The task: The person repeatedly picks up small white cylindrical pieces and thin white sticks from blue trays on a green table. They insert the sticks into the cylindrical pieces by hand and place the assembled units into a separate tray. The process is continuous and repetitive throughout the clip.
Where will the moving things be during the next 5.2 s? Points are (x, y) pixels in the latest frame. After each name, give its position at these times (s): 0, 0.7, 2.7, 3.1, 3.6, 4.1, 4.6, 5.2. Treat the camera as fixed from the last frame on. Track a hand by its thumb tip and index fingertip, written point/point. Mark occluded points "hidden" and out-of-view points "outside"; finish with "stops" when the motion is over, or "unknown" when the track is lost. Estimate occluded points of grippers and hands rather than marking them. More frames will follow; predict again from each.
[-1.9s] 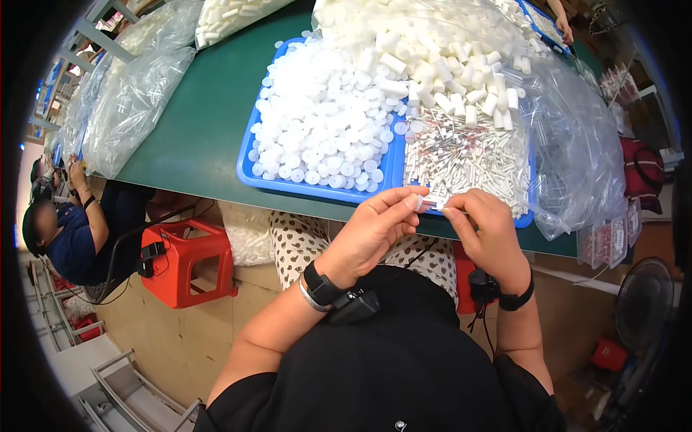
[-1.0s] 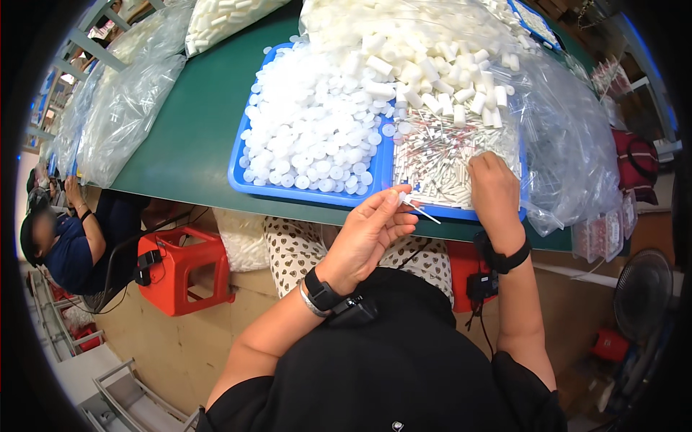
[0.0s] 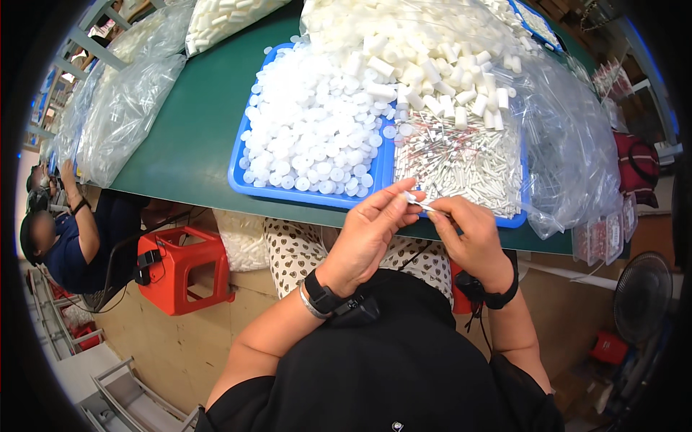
translucent round plastic cap: (407, 197) (402, 200) (391, 214) (383, 216) (392, 226) (395, 215) hidden hidden
thin white wired stick: (424, 206) (417, 218) (430, 226) hidden hidden hidden hidden hidden
white foam cylinder: (461, 117) (460, 114) (416, 222) (405, 218) (402, 226) (412, 219) (403, 222) (397, 214)
clear plastic tube: hidden hidden (448, 233) (431, 221) (410, 226) (420, 220) (408, 224) (405, 217)
left hand: (398, 194)/(409, 180) (394, 193)/(411, 187) (404, 206)/(419, 214) (405, 210)/(409, 211) (415, 223)/(426, 196) (391, 192)/(419, 183) (390, 199)/(418, 187) (372, 193)/(408, 182)
right hand: (433, 214)/(435, 209) (459, 120)/(469, 115) (451, 236)/(453, 212) (427, 236)/(431, 214) (411, 237)/(410, 219) (405, 226)/(410, 207) (400, 226)/(406, 210) (393, 221)/(400, 204)

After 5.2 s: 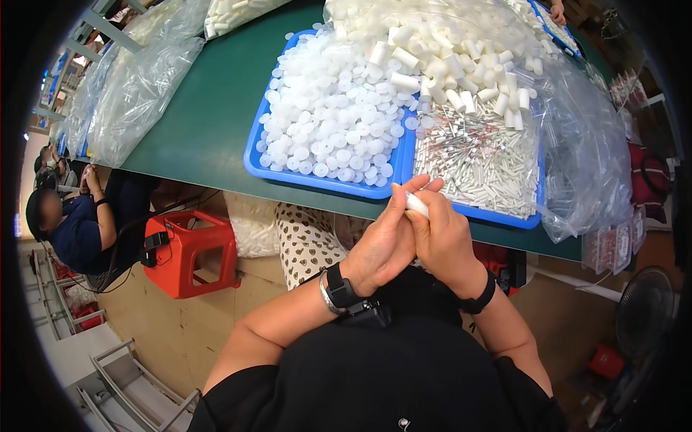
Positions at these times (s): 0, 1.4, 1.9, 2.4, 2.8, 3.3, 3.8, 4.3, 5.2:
white foam cylinder: (417, 205) (385, 236) hidden hidden hidden hidden hidden hidden hidden
clear plastic tube: (423, 210) (391, 239) hidden hidden hidden hidden hidden hidden hidden
thin white wired stick: hidden hidden hidden (472, 176) (462, 192) (464, 188) (457, 199) (448, 209) (424, 197)
left hand: (391, 183)/(427, 175) (316, 177)/(349, 175) (379, 180)/(378, 167) (384, 175)/(383, 163) (402, 187)/(417, 178) (406, 193)/(419, 183) (404, 190)/(416, 183) (408, 194)/(419, 187) (408, 193)/(419, 189)
right hand: (411, 213)/(419, 196) (392, 236)/(394, 241) (452, 185)/(457, 173) (467, 180)/(465, 173) (460, 194)/(455, 187) (461, 188)/(456, 183) (447, 204)/(445, 194) (434, 212)/(436, 202) (426, 205)/(426, 196)

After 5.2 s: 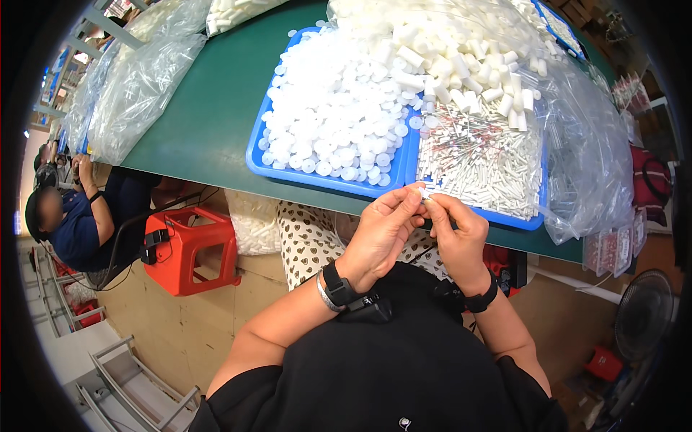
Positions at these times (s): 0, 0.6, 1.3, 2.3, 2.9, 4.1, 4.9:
translucent round plastic cap: (422, 193) (412, 199) (410, 181) (426, 193) (415, 194) hidden (398, 203)
thin white wired stick: (428, 197) (431, 218) (431, 198) (431, 200) (431, 214) (449, 253) (438, 215)
white foam cylinder: (522, 121) (522, 121) (522, 121) (522, 121) (522, 119) (439, 229) (423, 210)
left hand: (412, 193)/(423, 189) (397, 180)/(417, 184) (398, 175)/(411, 167) (415, 190)/(428, 182) (405, 184)/(423, 183) (437, 228)/(442, 206) (414, 195)/(427, 202)
right hand: (430, 205)/(430, 196) (488, 183)/(492, 177) (452, 215)/(458, 210) (444, 199)/(433, 207) (519, 123)/(522, 114) (475, 202)/(476, 198) (465, 222)/(469, 200)

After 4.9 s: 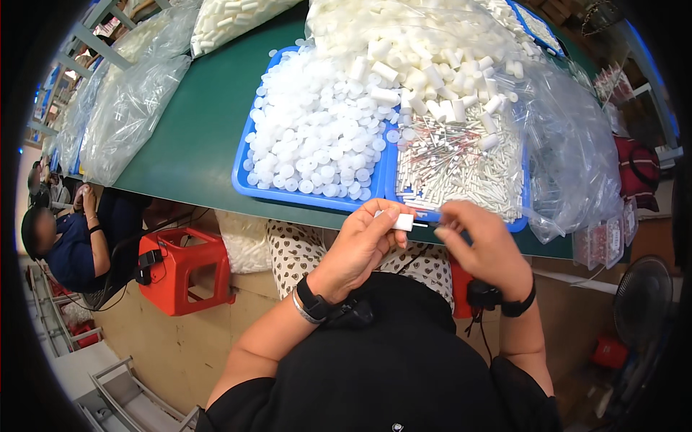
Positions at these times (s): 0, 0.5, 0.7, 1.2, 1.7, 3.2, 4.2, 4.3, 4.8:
translucent round plastic cap: (379, 215) (380, 223) (393, 237) (393, 228) (383, 221) (386, 213) (382, 215) (381, 216) hidden
white foam cylinder: (402, 221) (399, 222) (409, 239) (407, 229) (393, 223) (395, 217) (387, 229) (386, 230) (375, 239)
clear plastic tube: (450, 225) (426, 224) (420, 241) (417, 230) (402, 225) (406, 221) (402, 239) (400, 240) (384, 242)
left hand: (394, 206)/(408, 213) (403, 222)/(405, 212) (418, 246)/(423, 218) (391, 213)/(415, 196) (380, 202)/(409, 190) (376, 192)/(410, 188) (361, 196)/(401, 191) (362, 196)/(402, 193) (366, 215)/(402, 219)
right hand: (447, 229)/(450, 209) (417, 241)/(422, 217) (418, 249)/(412, 231) (404, 238)/(407, 217) (393, 232)/(394, 216) (390, 224)/(399, 203) (401, 211)/(379, 235) (400, 212)/(379, 237) (382, 236)/(378, 251)

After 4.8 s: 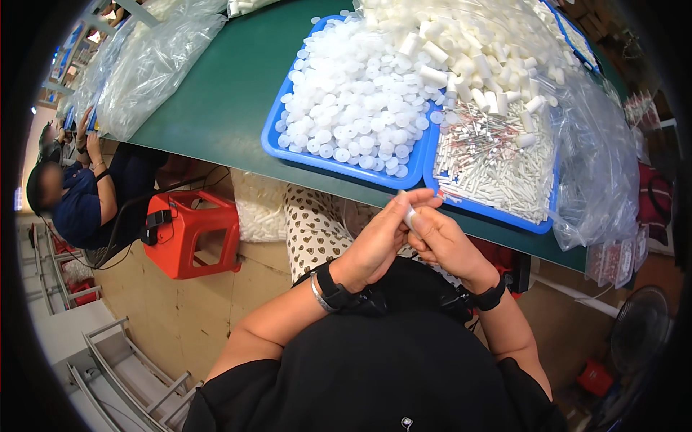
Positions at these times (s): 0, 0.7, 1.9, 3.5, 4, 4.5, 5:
translucent round plastic cap: hidden hidden (430, 205) (436, 200) (432, 197) (424, 189) (421, 182)
thin white wired stick: hidden hidden (481, 201) (441, 205) (449, 216) (445, 205) (443, 196)
left hand: (400, 193)/(435, 202) (368, 171)/(368, 158) (420, 187)/(438, 193) (425, 197)/(442, 196) (422, 191)/(434, 187) (414, 181)/(429, 178) (413, 176)/(426, 172)
right hand: (414, 217)/(406, 233) (416, 239)/(416, 221) (471, 204)/(467, 194) (444, 210)/(447, 210) (469, 195)/(466, 193) (489, 192)/(491, 190) (465, 210)/(468, 205)

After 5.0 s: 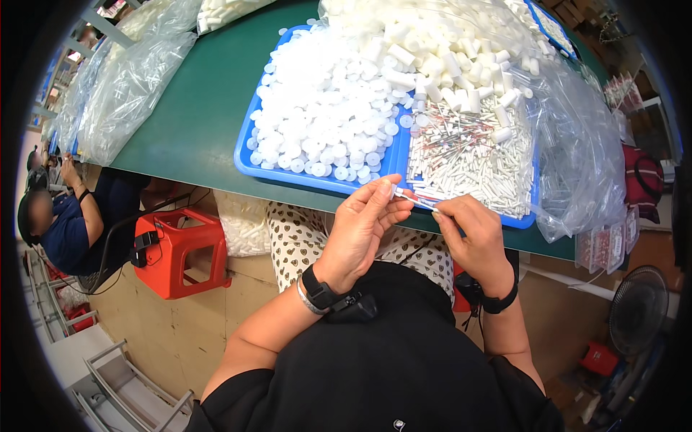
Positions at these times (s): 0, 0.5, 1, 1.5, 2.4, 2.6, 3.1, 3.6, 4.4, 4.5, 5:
translucent round plastic cap: (395, 189) (413, 204) (402, 203) (415, 209) (411, 214) (399, 212) (386, 207) (376, 202) (399, 230) (397, 223) hidden
thin white wired stick: (417, 201) (418, 208) (420, 221) (431, 229) (439, 245) (436, 236) (427, 224) (418, 211) hidden hidden hidden
white foam cylinder: (502, 135) (502, 135) (503, 136) (438, 213) (429, 225) (423, 223) (408, 216) (399, 206) (412, 232) (407, 224) (403, 229)
clear plastic tube: hidden hidden hidden hidden hidden hidden hidden (442, 211) (423, 235) (415, 227) (410, 231)
left hand: (385, 184)/(400, 178) (405, 198)/(415, 188) (390, 193)/(410, 193) (408, 202)/(426, 203) (419, 219)/(426, 199) (413, 216)/(421, 211) (402, 199)/(415, 214) (396, 194)/(401, 196) (425, 241)/(437, 207) (418, 227)/(429, 198) (395, 207)/(424, 194)
right hand: (441, 213)/(443, 208) (430, 208)/(419, 213) (507, 145)/(508, 129) (434, 224)/(438, 204) (449, 200)/(447, 198) (528, 125)/(526, 115) (517, 141)/(518, 123) (440, 223)/(444, 200) (413, 239)/(412, 222) (407, 237)/(409, 218) (401, 233)/(406, 218)

